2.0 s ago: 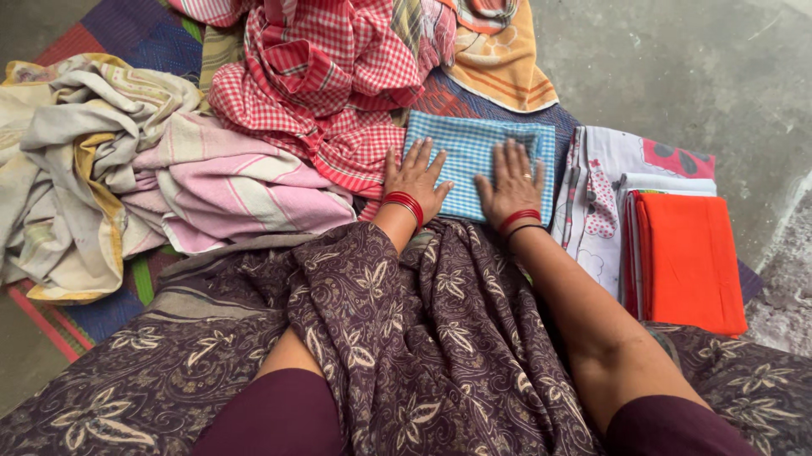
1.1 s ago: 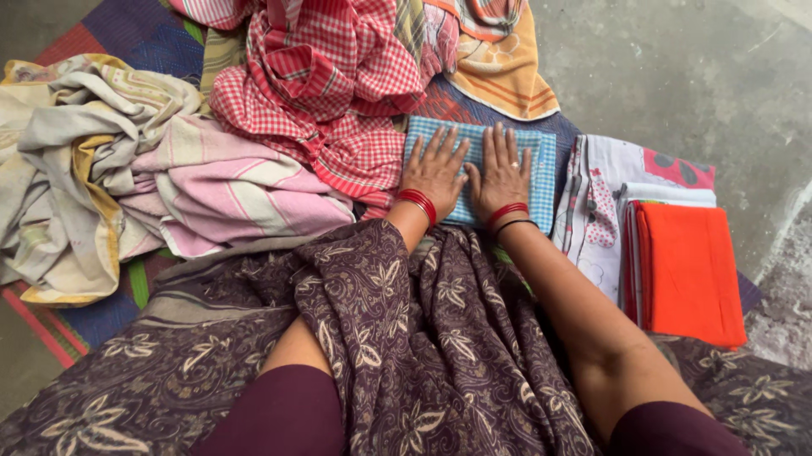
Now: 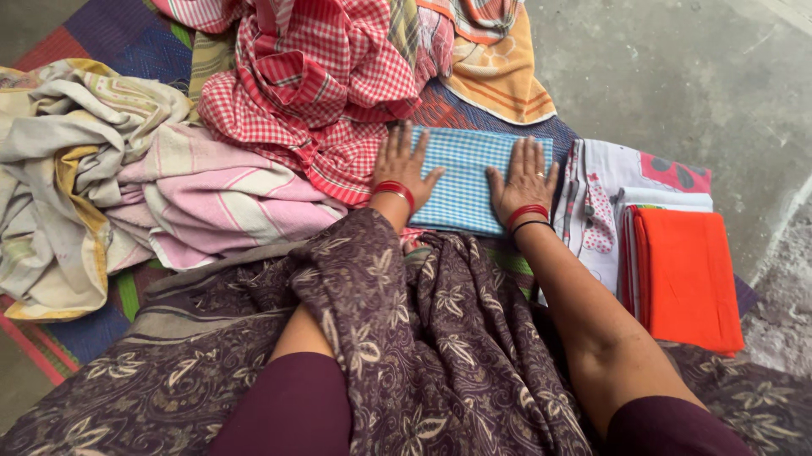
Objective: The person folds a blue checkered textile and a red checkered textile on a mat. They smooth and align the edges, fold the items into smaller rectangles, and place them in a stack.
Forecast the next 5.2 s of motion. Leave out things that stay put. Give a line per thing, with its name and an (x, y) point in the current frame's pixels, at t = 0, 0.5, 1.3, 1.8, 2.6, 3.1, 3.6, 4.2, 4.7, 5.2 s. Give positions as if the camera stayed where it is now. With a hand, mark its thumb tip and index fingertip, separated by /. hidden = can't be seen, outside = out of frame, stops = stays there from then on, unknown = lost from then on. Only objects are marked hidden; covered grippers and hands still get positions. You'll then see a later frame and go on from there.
left hand: (442, 168)/(425, 127) (415, 199)/(397, 162) (398, 186)/(389, 177) (405, 182)/(390, 177) (445, 225)/(397, 160) (465, 227)/(436, 155) (415, 212)/(430, 169) (418, 195)/(432, 171) (453, 189)/(448, 172) (459, 202)/(447, 161)
right hand: (489, 169)/(523, 140) (507, 201)/(542, 171) (519, 195)/(542, 192) (510, 189)/(538, 191) (534, 173)/(547, 172) (487, 122)/(498, 112) (540, 173)/(549, 173) (537, 162)/(556, 159) (481, 162)/(511, 126) (500, 169)/(538, 141)

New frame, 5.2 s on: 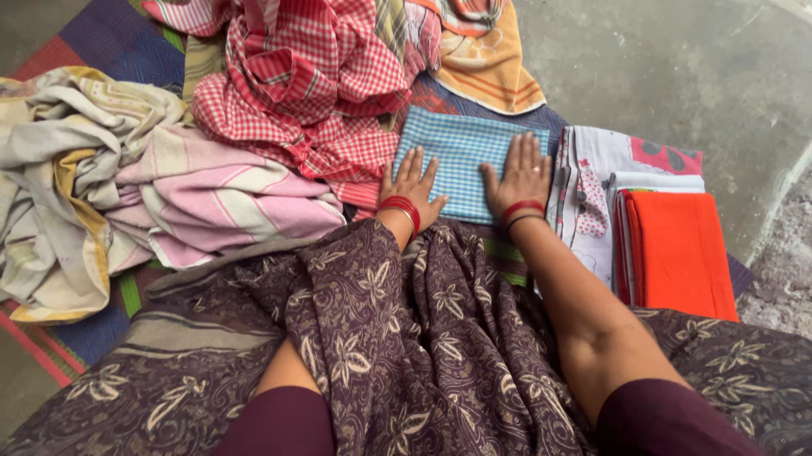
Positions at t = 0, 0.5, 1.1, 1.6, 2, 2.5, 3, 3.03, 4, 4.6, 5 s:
blue checkered cloth: (469, 165) (465, 158) (456, 172) (466, 171) (463, 164) (538, 145) (662, 137) (669, 133) (650, 219) (650, 239) (650, 239)
red checkered cloth: (302, 86) (302, 86) (302, 86) (302, 86) (302, 86) (302, 86) (302, 86) (302, 86) (302, 86) (302, 86) (298, 114)
left hand: (446, 196)/(434, 156) (449, 167)/(449, 129) (414, 173)/(390, 134) (411, 177)/(395, 162) (417, 176)/(398, 150) (441, 155)/(441, 156) (534, 168)/(506, 166) (534, 167)/(513, 166) (582, 233)/(557, 209) (503, 192)/(505, 172) (370, 146)/(357, 123)
right hand: (484, 162)/(521, 134) (453, 161)/(476, 127) (494, 170)/(529, 147) (508, 164)/(534, 166) (506, 152)/(519, 151) (544, 111)/(543, 104) (628, 108)/(611, 97) (635, 105)/(616, 95) (690, 191)/(700, 182) (478, 158)/(484, 148) (388, 159)/(394, 126)

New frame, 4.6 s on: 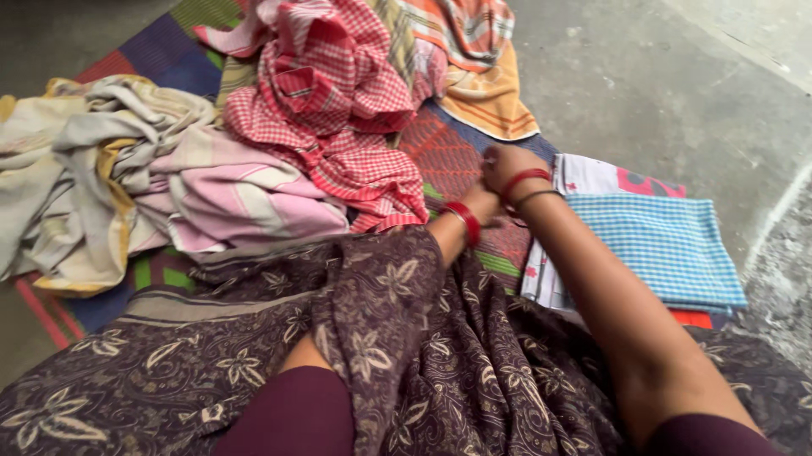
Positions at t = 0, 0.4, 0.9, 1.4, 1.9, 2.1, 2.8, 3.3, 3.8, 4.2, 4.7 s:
red checkered cloth: (327, 111) (320, 117) (320, 103) (320, 95) (330, 93) (322, 105) (291, 97) (311, 94) (308, 84) (308, 101) (430, 87)
left hand: (509, 204)/(512, 186) (384, 152)/(373, 131) (344, 112)/(330, 87) (355, 117)/(339, 90) (489, 146)/(489, 85) (499, 145)/(502, 102) (456, 102)/(460, 62) (465, 111)/(437, 42) (465, 104)/(465, 97) (413, 59)/(418, 69) (470, 121)/(469, 110)
right hand: (484, 167)/(491, 159) (398, 162)/(406, 132) (370, 125)/(374, 91) (386, 129)/(401, 112) (469, 109)/(474, 86) (491, 102)/(505, 65) (474, 91)/(466, 80) (512, 65)/(499, 55) (546, 55)/(539, 41) (449, 136)/(462, 116) (762, 31)/(765, 18)

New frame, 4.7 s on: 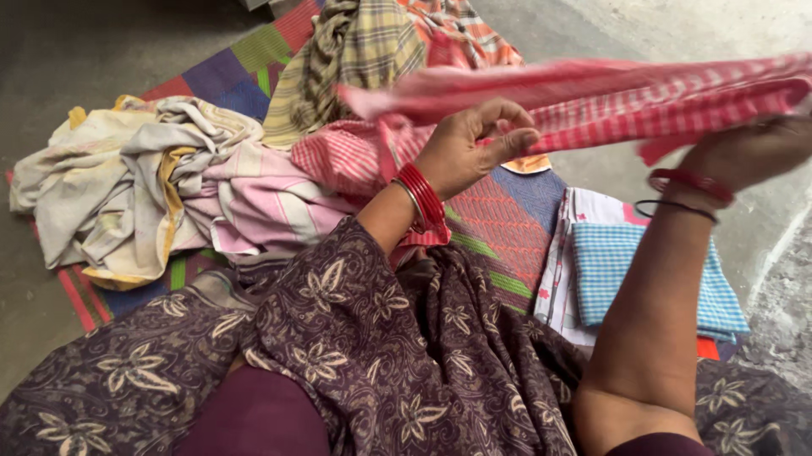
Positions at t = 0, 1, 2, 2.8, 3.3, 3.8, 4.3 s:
red checkered cloth: (488, 114) (442, 178) (446, 179) (459, 176) (447, 181) (461, 176) (437, 181)
left hand: (523, 142)/(520, 135) (499, 127)/(507, 104) (496, 110)/(504, 106) (491, 109)/(488, 116) (505, 117)/(500, 111) (488, 111)/(488, 108) (500, 117)/(503, 92)
right hand: (762, 96)/(764, 86) (527, 133)/(524, 111) (561, 94)/(558, 93) (591, 82)/(578, 69) (553, 98)/(545, 96) (597, 93)/(590, 91) (503, 136)/(490, 129)

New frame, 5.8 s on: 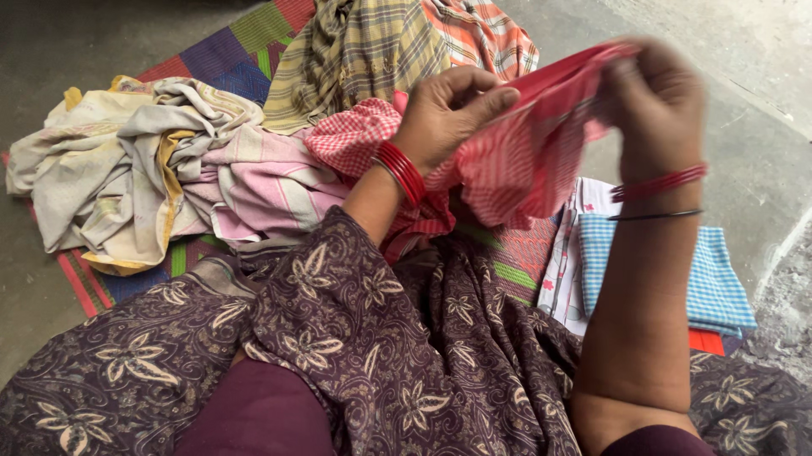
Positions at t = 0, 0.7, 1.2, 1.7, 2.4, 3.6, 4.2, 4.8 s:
red checkered cloth: (488, 152) (552, 106) (507, 159) (465, 179) (519, 141) (535, 152) (480, 170) (529, 149)
left hand: (511, 99)/(508, 95) (455, 24)/(446, 19) (470, 83)/(462, 81) (512, 99)/(521, 93) (470, 80)/(464, 81) (485, 87)/(484, 84) (507, 82)/(515, 78) (450, 84)/(448, 74)
right hand: (622, 65)/(612, 61) (809, 46)/(773, 49) (650, 78)/(641, 70) (532, 104)/(520, 72) (713, 42)/(706, 45) (743, 70)/(737, 69) (539, 96)/(532, 80) (711, 68)/(712, 65)

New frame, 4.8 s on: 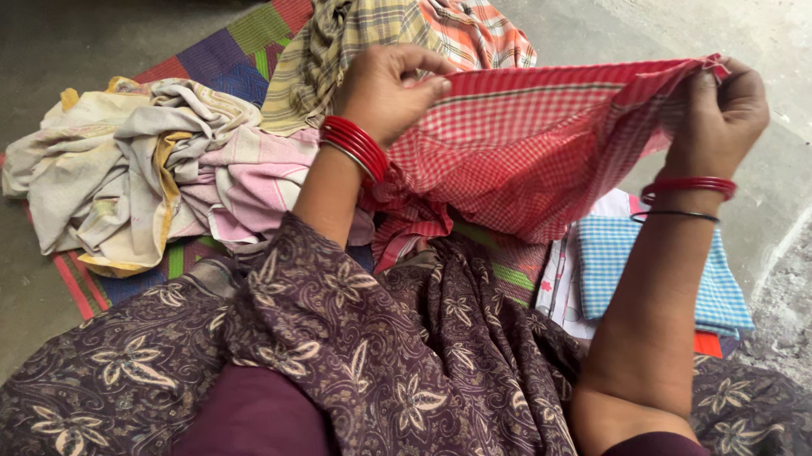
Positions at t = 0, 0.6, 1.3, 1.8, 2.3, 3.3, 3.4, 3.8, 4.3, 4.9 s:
red checkered cloth: (527, 152) (483, 167) (493, 168) (578, 132) (546, 116) (559, 164) (559, 164) (562, 171) (545, 183) (570, 164)
left hand: (447, 88)/(446, 78) (497, 90)/(500, 93) (521, 121)/(518, 102) (457, 89)/(476, 73) (279, 24)/outside (426, 83)/(427, 86) (428, 70)/(418, 89) (452, 85)/(466, 56) (541, 151)/(551, 125) (514, 139)/(514, 138)
right hand: (707, 72)/(708, 68) (564, 97)/(561, 80) (576, 75)/(569, 69) outside/(802, 53) outside/(811, 84) outside/(804, 98) outside/(798, 91) (726, 56)/(724, 55) (606, 99)/(597, 82) (715, 58)/(704, 52)

